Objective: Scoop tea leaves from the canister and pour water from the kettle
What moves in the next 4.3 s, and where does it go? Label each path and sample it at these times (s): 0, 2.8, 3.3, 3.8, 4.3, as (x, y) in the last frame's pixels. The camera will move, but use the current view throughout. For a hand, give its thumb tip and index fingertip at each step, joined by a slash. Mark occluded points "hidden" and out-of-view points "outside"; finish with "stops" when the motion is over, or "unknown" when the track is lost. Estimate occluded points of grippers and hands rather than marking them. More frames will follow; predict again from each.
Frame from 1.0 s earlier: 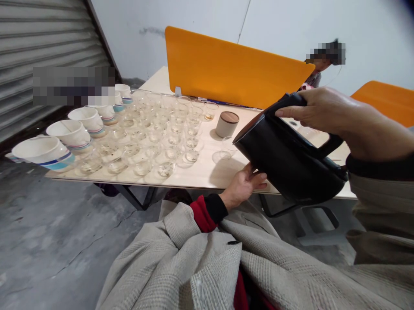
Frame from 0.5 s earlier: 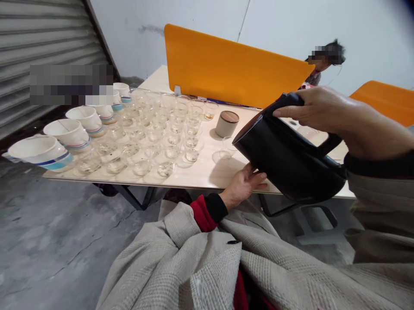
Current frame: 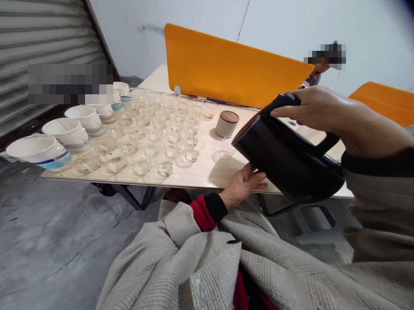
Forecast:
black electric kettle: (287, 154) hidden (273, 110) stops
left hand: (271, 173)/(267, 161) (222, 163)/(220, 156) unknown

